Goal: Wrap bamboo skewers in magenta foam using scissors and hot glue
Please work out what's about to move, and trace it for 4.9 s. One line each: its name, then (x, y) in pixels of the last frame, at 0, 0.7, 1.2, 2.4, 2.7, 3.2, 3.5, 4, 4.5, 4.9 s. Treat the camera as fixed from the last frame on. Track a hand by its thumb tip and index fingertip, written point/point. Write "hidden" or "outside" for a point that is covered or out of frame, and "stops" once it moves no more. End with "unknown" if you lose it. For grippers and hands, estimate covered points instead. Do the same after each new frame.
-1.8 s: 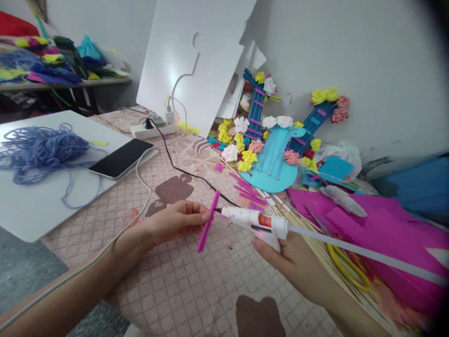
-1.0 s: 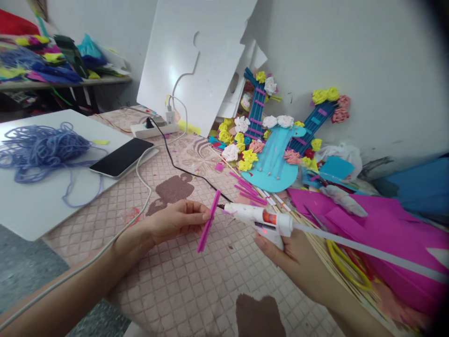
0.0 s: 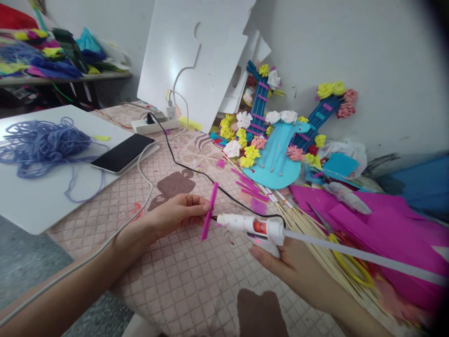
white hot glue gun: (254, 227) (250, 243) (253, 237) (243, 168) (214, 153) (210, 158) (209, 151) (198, 175) (203, 174) (203, 174)
rolled magenta foam stick: (210, 212) (209, 208) (208, 208) (211, 219) (209, 220) (211, 222) (210, 232) (225, 238) (243, 240) (287, 242)
left hand: (213, 208)/(209, 211) (211, 204)/(207, 209) (211, 204)/(207, 209) (215, 217)/(209, 218) (213, 216)/(207, 220) (214, 219)/(209, 221) (215, 229)/(211, 233) (232, 236)/(227, 238) (249, 235)/(242, 237) (296, 238)/(293, 245)
right hand: (250, 245)/(240, 239) (248, 259)/(253, 264) (250, 256)/(246, 253) (238, 180)/(236, 183) (212, 162)/(213, 160) (208, 167)/(209, 158) (211, 166)/(208, 160) (207, 189)/(206, 175) (267, 203)/(255, 194) (314, 251)/(286, 223)

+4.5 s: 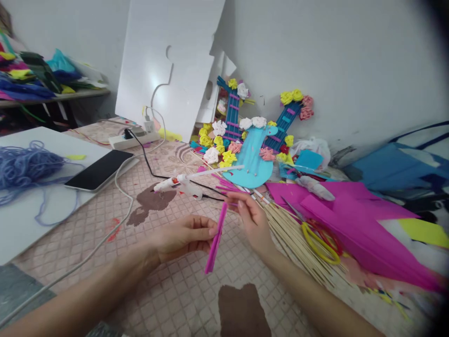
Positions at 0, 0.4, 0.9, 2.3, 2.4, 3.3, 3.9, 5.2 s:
rolled magenta foam stick: (217, 238) (257, 234) (255, 226) (244, 215) (242, 212) (249, 222) (250, 225) (262, 260)
left hand: (221, 232)/(216, 236) (263, 229)/(262, 236) (259, 224)/(258, 228) (246, 213)/(245, 216) (244, 211)/(244, 214) (253, 222)/(250, 221) (252, 223)/(248, 220) (267, 257)/(270, 256)
right hand: (238, 202)/(228, 195) (279, 238)/(256, 218) (276, 239)/(260, 215) (250, 258)/(249, 221) (247, 262)/(246, 225) (256, 250)/(253, 219) (258, 247)/(253, 217) (288, 222)/(264, 238)

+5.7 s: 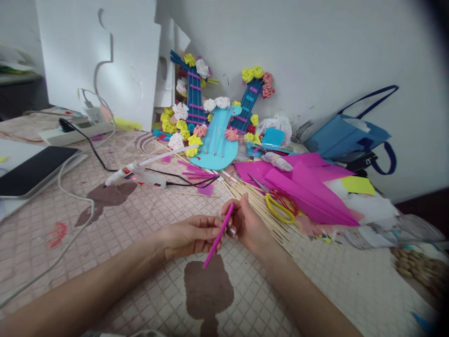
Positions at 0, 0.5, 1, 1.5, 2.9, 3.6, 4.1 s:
rolled magenta foam stick: (219, 236) (218, 233) (215, 216) (216, 216) (212, 210) (206, 202) (205, 201)
left hand: (224, 233)/(226, 232) (224, 229)/(227, 228) (219, 212)/(216, 216) (220, 215)/(216, 216) (214, 205)/(214, 206) (209, 200)/(207, 203) (208, 200)/(206, 202)
right hand: (241, 193)/(225, 213) (239, 197)/(223, 205) (217, 223)/(214, 194) (230, 212)/(219, 191) (220, 221)/(211, 198) (219, 218)/(211, 200) (214, 227)/(206, 204)

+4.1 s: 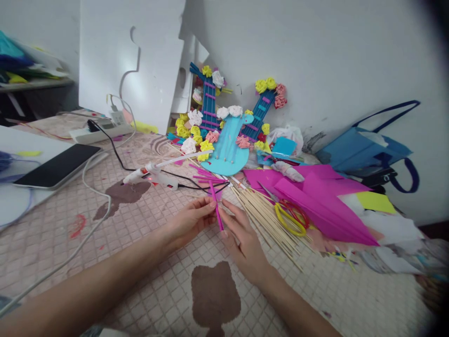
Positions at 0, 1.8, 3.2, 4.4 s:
white hot glue gun: (147, 172) (147, 172) (147, 172) (193, 212)
rolled magenta foam stick: (216, 205) (213, 201) (180, 221) (144, 215)
left hand: (219, 204)/(217, 207) (215, 199)/(214, 201) (183, 219)/(181, 220) (144, 214)/(146, 215)

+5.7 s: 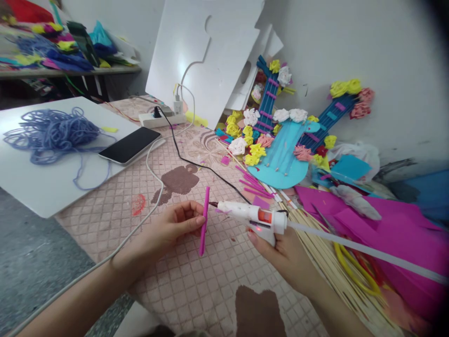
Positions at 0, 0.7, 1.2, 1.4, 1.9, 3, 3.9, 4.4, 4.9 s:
white hot glue gun: (257, 216) (257, 214) (259, 210) (256, 214) (256, 224) (257, 229) (257, 241) (258, 248) (257, 252)
left hand: (209, 219)/(205, 220) (208, 220)/(205, 221) (208, 220)/(205, 222) (207, 220)/(205, 220) (207, 217)/(204, 218) (206, 216)/(204, 215) (205, 213)/(202, 213) stops
right hand: (250, 234)/(255, 245) (251, 231)/(253, 240) (250, 226)/(242, 219) (249, 231)/(245, 232) (251, 241)/(245, 241) (253, 245)/(260, 254) (256, 257)/(265, 266) (257, 259)/(268, 269) (257, 264)/(269, 274)

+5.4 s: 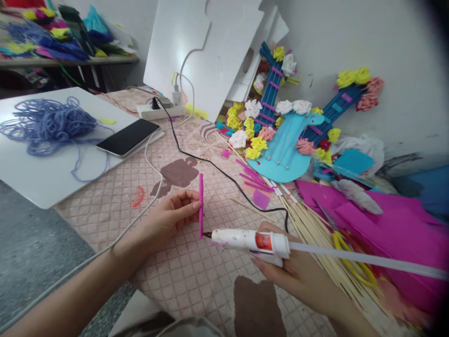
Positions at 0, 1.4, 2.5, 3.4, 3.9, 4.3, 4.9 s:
white hot glue gun: (256, 242) (255, 232) (212, 141) (215, 147) stops
rolled magenta foam stick: (201, 206) (201, 206) (198, 209) (241, 204) (290, 201) (288, 201) (281, 202)
left hand: (203, 204)/(201, 202) (203, 205)/(201, 203) (200, 205)/(199, 203) (242, 202)/(240, 200) (296, 202)/(288, 200) (288, 202)/(286, 199) (286, 204)/(284, 198)
right hand: (257, 254)/(268, 263) (253, 247)/(259, 254) (206, 153)/(212, 145) (263, 248)/(246, 205) (307, 259)/(322, 217) (296, 255)/(299, 221) (298, 259)/(312, 227)

